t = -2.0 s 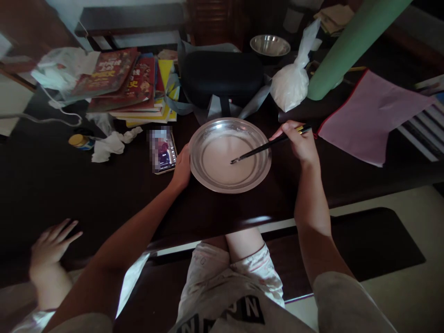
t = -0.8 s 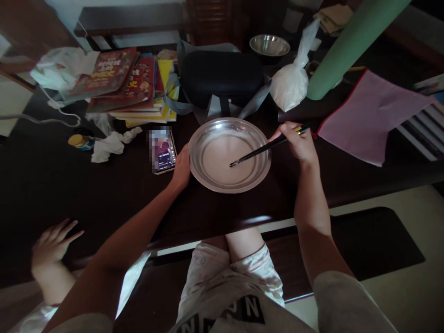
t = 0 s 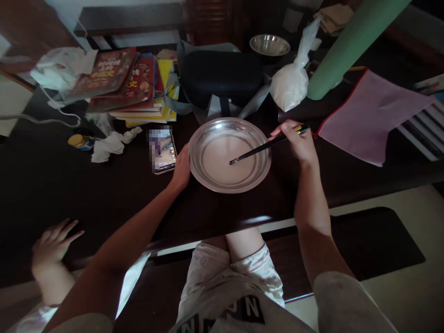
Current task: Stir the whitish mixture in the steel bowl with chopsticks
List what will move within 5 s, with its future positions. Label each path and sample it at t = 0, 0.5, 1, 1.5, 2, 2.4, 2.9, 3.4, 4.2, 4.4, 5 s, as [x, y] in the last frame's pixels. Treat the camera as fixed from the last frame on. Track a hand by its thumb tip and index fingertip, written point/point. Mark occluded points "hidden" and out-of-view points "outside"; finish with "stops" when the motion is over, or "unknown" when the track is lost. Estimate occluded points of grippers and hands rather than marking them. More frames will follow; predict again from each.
pair of black chopsticks: [269, 144] [262, 147] [262, 142] [268, 141] [268, 146] [268, 146] [262, 148] [259, 144] [259, 144] [271, 145] [259, 142]
right hand: [280, 125]/[271, 135] [272, 131]/[265, 140] [273, 130]/[266, 139] [279, 125]/[272, 136] [278, 127]/[270, 139] [278, 127]/[270, 139] [272, 131]/[265, 142] [272, 131]/[264, 140] [272, 131]/[265, 141] [279, 125]/[272, 138] [271, 131]/[264, 139]

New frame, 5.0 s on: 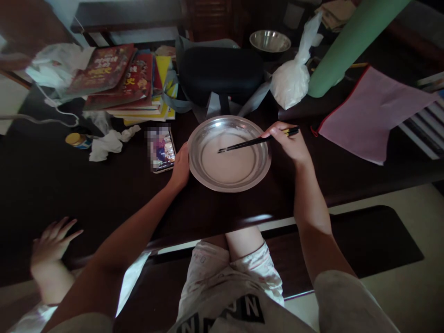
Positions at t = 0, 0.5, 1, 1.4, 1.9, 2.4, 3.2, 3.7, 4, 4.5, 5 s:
pair of black chopsticks: [259, 141] [270, 140] [269, 146] [267, 146] [259, 144] [263, 141] [265, 141] [270, 143] [267, 140] [268, 144] [261, 148]
right hand: [271, 129]/[264, 138] [281, 122]/[273, 134] [277, 126]/[270, 139] [277, 127]/[270, 139] [272, 130]/[264, 141] [276, 127]/[267, 137] [277, 125]/[269, 137] [280, 123]/[272, 138] [278, 125]/[270, 137] [279, 125]/[271, 138] [272, 130]/[264, 142]

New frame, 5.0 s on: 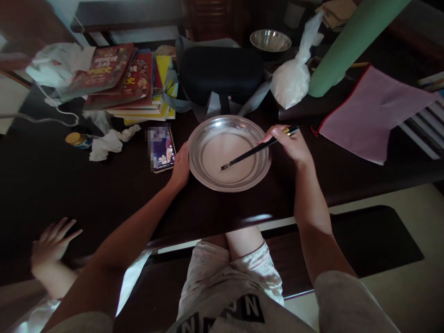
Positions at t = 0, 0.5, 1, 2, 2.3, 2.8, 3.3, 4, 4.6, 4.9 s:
pair of black chopsticks: [261, 148] [261, 143] [270, 140] [258, 145] [262, 147] [260, 143] [270, 139] [259, 143] [268, 145] [268, 140]
right hand: [272, 129]/[264, 141] [274, 126]/[265, 138] [282, 122]/[272, 135] [272, 129]/[265, 140] [274, 128]/[268, 140] [273, 128]/[266, 139] [282, 120]/[275, 134] [272, 128]/[265, 139] [279, 123]/[272, 137] [280, 122]/[273, 135]

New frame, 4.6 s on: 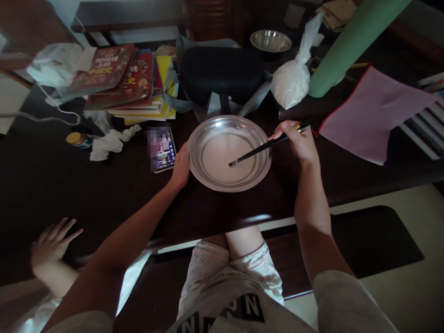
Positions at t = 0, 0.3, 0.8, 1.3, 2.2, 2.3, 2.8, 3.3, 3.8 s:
pair of black chopsticks: [268, 145] [269, 140] [269, 143] [260, 145] [265, 140] [272, 139] [267, 145] [259, 144] [267, 137]
right hand: [279, 123]/[272, 137] [280, 122]/[273, 135] [280, 123]/[273, 137] [273, 129]/[266, 140] [277, 124]/[271, 135] [282, 122]/[275, 134] [279, 125]/[270, 138] [272, 129]/[266, 140] [278, 122]/[271, 134]

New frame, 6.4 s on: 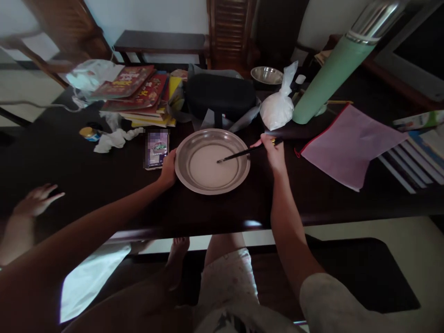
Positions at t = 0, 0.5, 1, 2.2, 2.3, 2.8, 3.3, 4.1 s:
pair of black chopsticks: [250, 151] [246, 155] [245, 156] [249, 155] [255, 156] [248, 162] [248, 157] [252, 161]
right hand: [258, 134]/[252, 148] [255, 140]/[251, 151] [257, 145]/[252, 155] [259, 147]/[254, 155] [263, 144]/[258, 155] [260, 148]/[254, 158] stops

